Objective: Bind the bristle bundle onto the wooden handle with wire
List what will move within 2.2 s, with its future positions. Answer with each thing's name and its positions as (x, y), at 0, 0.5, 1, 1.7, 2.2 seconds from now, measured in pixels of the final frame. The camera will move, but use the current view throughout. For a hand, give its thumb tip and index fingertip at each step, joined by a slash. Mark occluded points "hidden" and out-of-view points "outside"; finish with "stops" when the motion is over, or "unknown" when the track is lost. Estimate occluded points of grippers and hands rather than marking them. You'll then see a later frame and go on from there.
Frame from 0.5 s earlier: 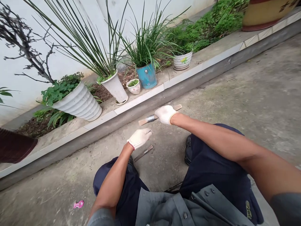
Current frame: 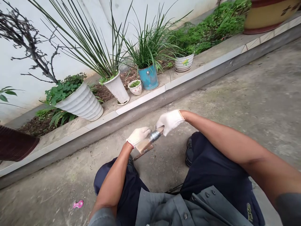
wooden stick wound with wire: (156, 134) (167, 120) (150, 125) (163, 145) (163, 115)
short brown wooden stick: (143, 153) (144, 146) (145, 143) (148, 142) (152, 139)
right hand: (165, 135)/(164, 132) (168, 123)/(166, 122) (159, 129)/(159, 126) (174, 142)/(171, 140) (163, 118)/(163, 117)

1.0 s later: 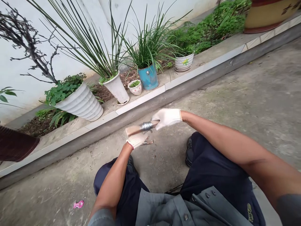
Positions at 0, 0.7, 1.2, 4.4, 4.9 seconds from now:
wooden stick wound with wire: (150, 126) (163, 145) (163, 115) (162, 146) (168, 114)
short brown wooden stick: (145, 143) (148, 142) (152, 139) (159, 132) (164, 138)
right hand: (158, 129)/(158, 127) (173, 142)/(171, 140) (163, 118)/(162, 117) (172, 143)/(170, 141) (164, 121)/(165, 118)

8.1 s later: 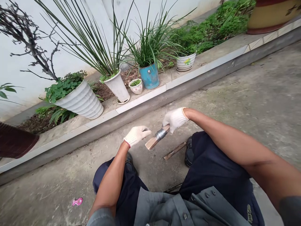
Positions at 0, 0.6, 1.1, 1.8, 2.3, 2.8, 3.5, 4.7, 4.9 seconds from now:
wooden stick wound with wire: (162, 133) (164, 112) (156, 128) (167, 125) (155, 111) (159, 139) (168, 123) (159, 139) (151, 116)
short brown wooden stick: (174, 151) (173, 152) (172, 152) (170, 161) (170, 160) (169, 162) (167, 166) (158, 177) (158, 177)
right hand: (173, 132)/(171, 131) (164, 113)/(164, 113) (165, 132)/(163, 129) (170, 127)/(169, 126) (158, 114)/(158, 113) (170, 137)/(168, 136) (167, 127)/(167, 125) (169, 139)/(167, 136) (154, 122)/(156, 120)

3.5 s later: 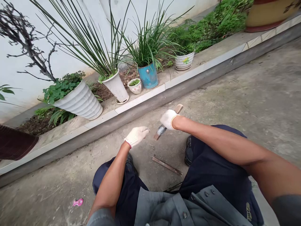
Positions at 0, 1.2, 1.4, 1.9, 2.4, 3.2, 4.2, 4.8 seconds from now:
wooden stick wound with wire: (167, 122) (158, 139) (150, 116) (163, 132) (151, 111) (150, 112) (155, 114) (155, 132)
short brown wooden stick: (167, 166) (158, 176) (158, 177) (154, 176) (153, 174) (150, 173) (142, 166) (142, 165)
right hand: (166, 127)/(167, 125) (168, 139)/(166, 136) (154, 122)/(155, 120) (169, 134)/(167, 133) (155, 115)/(156, 114) (153, 117)/(155, 116) (157, 118)/(157, 117) (164, 134)/(162, 132)

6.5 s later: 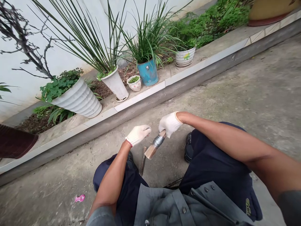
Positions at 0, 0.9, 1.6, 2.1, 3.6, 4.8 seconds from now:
wooden stick wound with wire: (159, 139) (162, 127) (160, 111) (148, 121) (163, 125) (151, 124)
short brown wooden stick: (143, 162) (142, 157) (143, 158) (140, 158) (143, 156) (142, 152)
right hand: (170, 137)/(168, 135) (166, 129)/(164, 128) (160, 112)/(160, 112) (155, 125)/(154, 123) (165, 126)/(164, 125) (161, 127)/(160, 124)

